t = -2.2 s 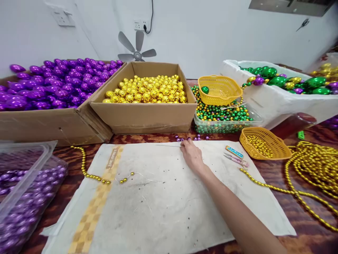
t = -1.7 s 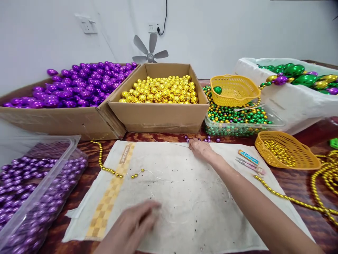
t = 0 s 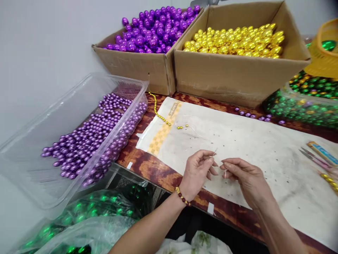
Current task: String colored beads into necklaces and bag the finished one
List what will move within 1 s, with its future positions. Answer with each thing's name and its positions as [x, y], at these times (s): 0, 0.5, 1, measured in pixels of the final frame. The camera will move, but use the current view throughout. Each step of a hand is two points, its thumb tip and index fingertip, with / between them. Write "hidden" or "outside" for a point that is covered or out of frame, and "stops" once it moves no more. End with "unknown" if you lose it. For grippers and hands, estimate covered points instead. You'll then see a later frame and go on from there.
long thin beading needle: [215, 152] [218, 155] [225, 164]
thin white thread: [224, 171] [233, 156] [249, 162]
left hand: [212, 159]/[214, 157] [220, 162]/[222, 154] [227, 166]/[234, 159]
right hand: [222, 163]/[222, 162] [235, 163]/[233, 170] [245, 169]/[248, 177]

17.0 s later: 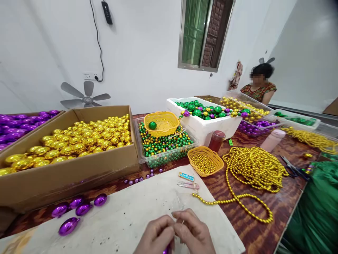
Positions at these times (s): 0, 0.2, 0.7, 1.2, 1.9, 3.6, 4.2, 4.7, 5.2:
long thin beading needle: hidden hidden [215, 202] [222, 193] [138, 229] stops
thin white thread: hidden hidden outside outside outside hidden [183, 248] [172, 234] [169, 234]
large purple oval bead: [166, 250] outside outside outside outside hidden outside stops
left hand: [175, 219]/[176, 234] [179, 250]/outside outside outside outside unknown
right hand: [179, 223]/[176, 227] [196, 211]/[193, 218] [212, 216]/[210, 220] [217, 222]/[214, 221] outside unknown

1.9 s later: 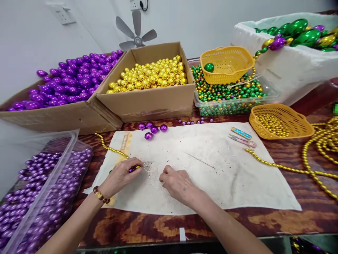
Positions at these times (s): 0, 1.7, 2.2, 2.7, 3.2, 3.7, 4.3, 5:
thin white thread: [152, 173] hidden [259, 172] [224, 162] [221, 161] [224, 159] [240, 158] [230, 169]
pink thread snips: [242, 141] [242, 141] [242, 141] [242, 141] [236, 133] [256, 128] [264, 171] [255, 138]
large purple oval bead: [132, 169] hidden [133, 160] stops

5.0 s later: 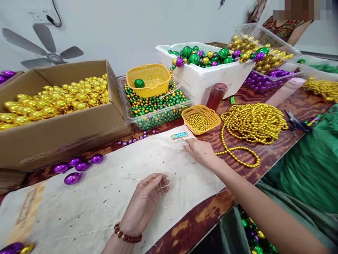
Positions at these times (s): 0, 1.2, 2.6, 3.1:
long thin beading needle: [132, 179] [153, 183] [157, 190] [157, 192]
thin white thread: [162, 188] [170, 180] [161, 191] [160, 192]
left hand: [162, 177]/[165, 177] [150, 186]/[155, 182] [157, 193]/[163, 186] [157, 195]/[162, 189]
right hand: [186, 147]/[185, 148] [171, 179]/[171, 185] [163, 193]/[163, 200] [163, 194]/[163, 202]

